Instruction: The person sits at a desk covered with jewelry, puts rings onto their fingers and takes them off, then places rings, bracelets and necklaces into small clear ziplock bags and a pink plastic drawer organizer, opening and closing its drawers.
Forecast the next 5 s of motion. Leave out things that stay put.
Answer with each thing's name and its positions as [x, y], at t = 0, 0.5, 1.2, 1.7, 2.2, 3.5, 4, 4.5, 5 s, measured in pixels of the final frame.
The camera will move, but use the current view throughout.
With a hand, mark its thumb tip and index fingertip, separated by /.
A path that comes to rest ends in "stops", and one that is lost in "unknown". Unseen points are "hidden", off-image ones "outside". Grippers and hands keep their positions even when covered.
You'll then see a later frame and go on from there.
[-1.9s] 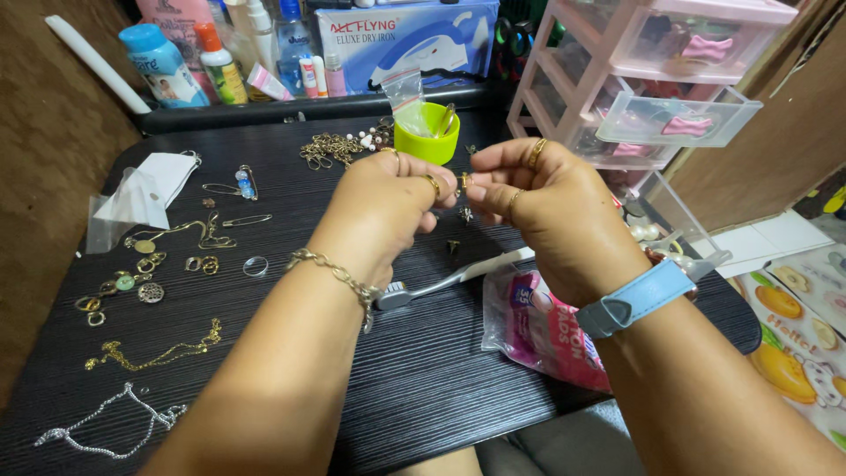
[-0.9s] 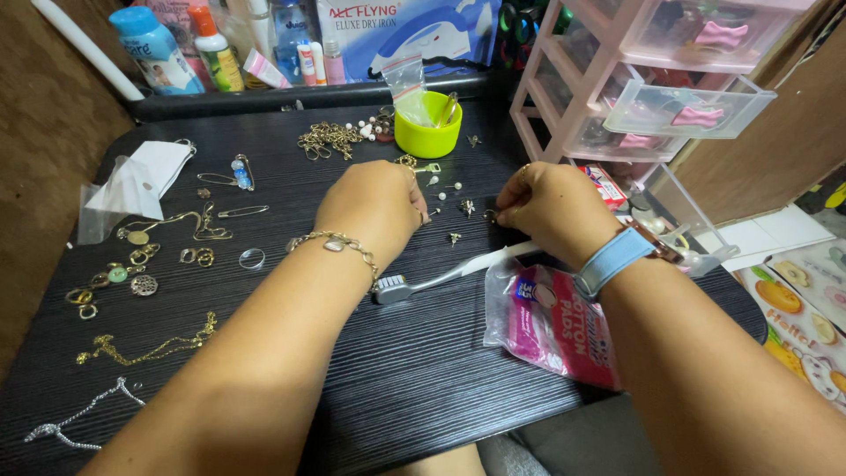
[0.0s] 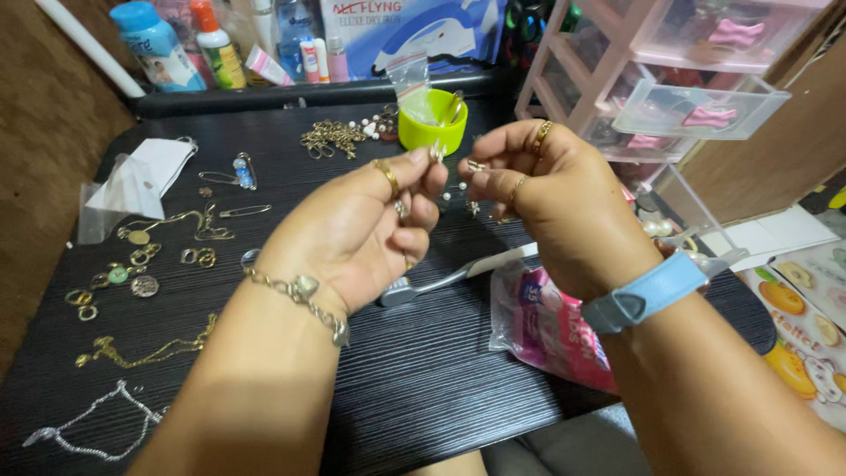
small clear plastic bag with white header: [118, 197] [118, 197] [118, 197] [118, 197] [94, 195] [466, 156] [455, 160] [442, 157] [424, 187]
gold butterfly stud earring: [475, 165] [479, 214] hidden hidden hidden hidden hidden hidden hidden
left hand: [417, 154]/[428, 166] [416, 192]/[424, 185] [463, 216]/[462, 208] [471, 205]/[462, 187] [271, 163]/[253, 147] [442, 146]/[444, 150] [425, 144]/[424, 155] [390, 141]/[402, 141] [454, 168]/[452, 122]
right hand: [485, 173]/[485, 152] [484, 221]/[490, 210] [514, 205]/[516, 194] [501, 197]/[505, 182] [430, 169]/[431, 157] [499, 157]/[503, 161] [488, 159]/[501, 148] [504, 161]/[517, 160] [475, 182]/[464, 176]

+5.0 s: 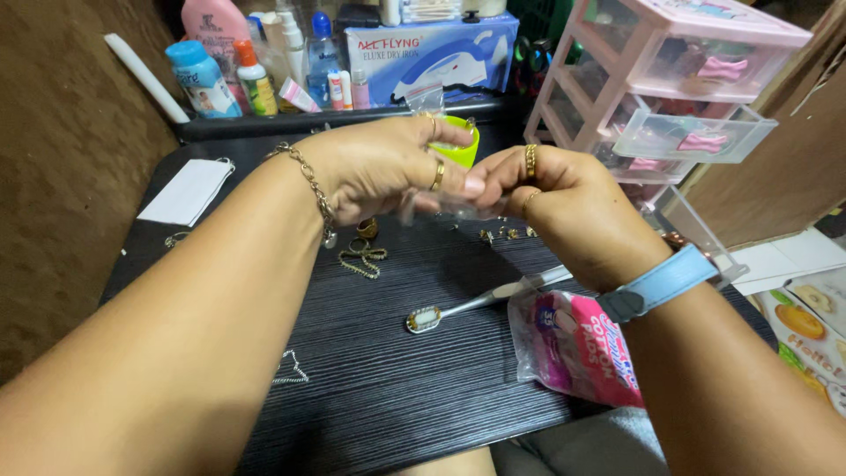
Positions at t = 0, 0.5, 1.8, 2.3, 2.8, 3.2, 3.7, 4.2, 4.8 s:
small clear plastic bag with white header: [449, 204] [457, 227] [454, 206] [488, 205] [505, 185] [501, 184] [491, 179] [473, 161] [456, 163]
left hand: [475, 186]/[472, 144] [477, 218]/[462, 192] [459, 202]/[430, 186] [499, 204]/[469, 178] [510, 212]/[487, 177] [482, 213]/[472, 183] [479, 168]/[471, 164] [443, 154]/[449, 159] [417, 160]/[432, 158]
right hand: [495, 200]/[484, 194] [493, 207]/[494, 164] [486, 239]/[498, 223] [513, 163]/[506, 156] [530, 155]/[516, 138] [542, 151]/[526, 142] [537, 139]/[531, 150] [538, 224]/[537, 211] [521, 204]/[516, 195]

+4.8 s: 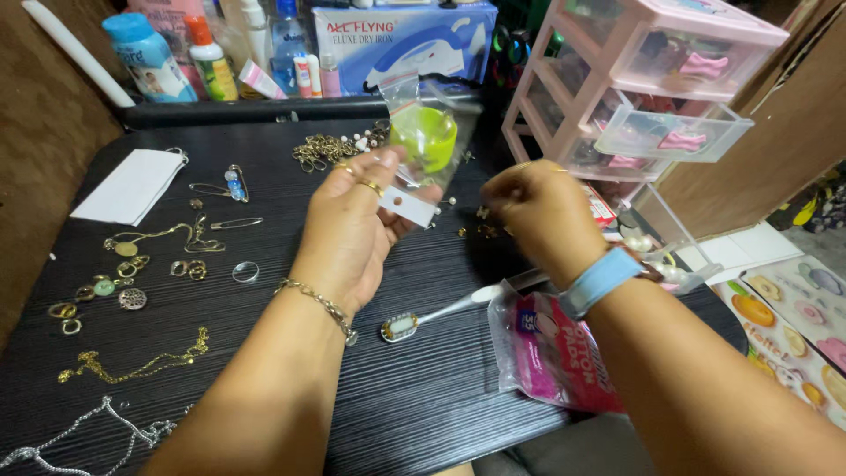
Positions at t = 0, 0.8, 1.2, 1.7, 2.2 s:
small clear plastic bag with white header: [428, 156] [420, 112] [433, 132] [462, 167] [452, 157]
small dark metal earring: hidden hidden [490, 110] [491, 130] hidden
left hand: [386, 152]/[402, 150] [375, 101]/[397, 106] [403, 122]/[411, 131] [433, 147]/[442, 154] [423, 143]/[437, 150]
right hand: [495, 199]/[490, 189] [467, 163]/[464, 150] [494, 102]/[499, 106] [497, 129]/[499, 128] [491, 152]/[488, 138]

